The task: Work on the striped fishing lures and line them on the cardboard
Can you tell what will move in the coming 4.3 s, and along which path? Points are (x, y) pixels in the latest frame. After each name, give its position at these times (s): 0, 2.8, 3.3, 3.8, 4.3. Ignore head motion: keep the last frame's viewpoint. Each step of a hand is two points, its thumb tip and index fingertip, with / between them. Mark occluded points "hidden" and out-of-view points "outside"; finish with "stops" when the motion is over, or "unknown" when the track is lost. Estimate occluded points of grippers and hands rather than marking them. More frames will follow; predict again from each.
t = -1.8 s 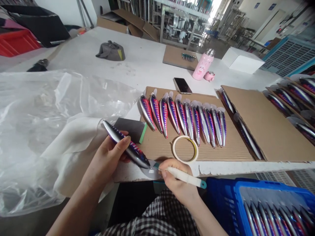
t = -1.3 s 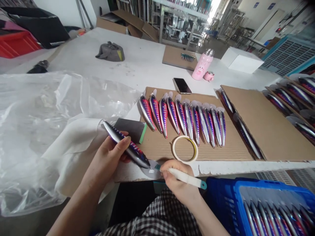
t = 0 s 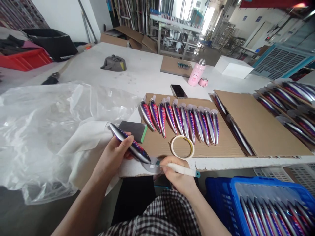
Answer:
white and teal craft knife: (179, 169) (238, 158) stops
gray and green sanding block: (133, 131) (169, 159) (163, 154) (167, 156) (167, 156)
right hand: (164, 167)/(161, 167) (170, 167)/(166, 154) stops

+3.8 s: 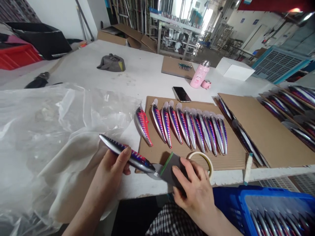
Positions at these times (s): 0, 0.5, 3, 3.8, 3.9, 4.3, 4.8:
striped fishing lure: (129, 155) (129, 156) outside hidden outside outside outside
gray and green sanding block: (173, 171) (173, 171) hidden (242, 154) stops
white wiping cloth: (73, 172) (73, 172) (73, 172) (48, 225) outside outside outside
right hand: (177, 183)/(171, 168) (177, 182)/(171, 168) (168, 165)/(160, 156) (92, 202)/(83, 205) (85, 219)/(78, 220) outside/(117, 234) (202, 224)/(198, 209)

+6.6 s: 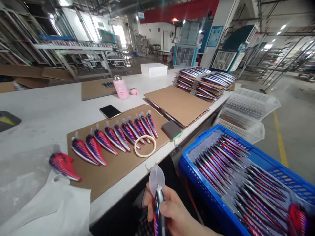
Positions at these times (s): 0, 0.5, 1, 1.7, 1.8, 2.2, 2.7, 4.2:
striped fishing lure: (158, 211) (159, 218) (152, 219) (153, 220) (153, 220) (154, 219) (154, 218) (150, 212)
right hand: (163, 209)/(150, 196) (159, 222)/(147, 214) outside/(142, 219) outside/(143, 202) (150, 234)/(143, 203) (152, 235)/(143, 204) (151, 235)/(143, 216) (143, 222)/(140, 211)

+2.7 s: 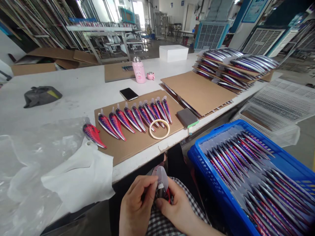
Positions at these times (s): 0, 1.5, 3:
left hand: (154, 185)/(157, 182) (151, 187)/(153, 183) (152, 188)/(152, 193)
right hand: (160, 202)/(154, 186) (154, 191)/(152, 182) (150, 201)/(148, 186)

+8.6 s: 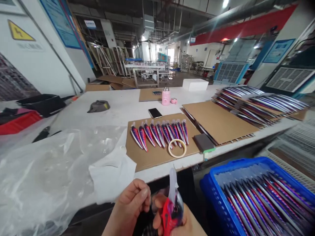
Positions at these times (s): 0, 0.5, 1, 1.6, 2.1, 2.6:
striped fishing lure: (172, 211) (172, 205) (166, 209) (164, 210) (165, 208) (166, 207)
left hand: (146, 189)/(145, 194) (154, 195)/(160, 193) unknown
right hand: outside/(155, 206) (166, 232)/(160, 208) (160, 226)/(165, 195) (157, 228)/(164, 195) (160, 225)/(165, 194) (169, 224)/(169, 195)

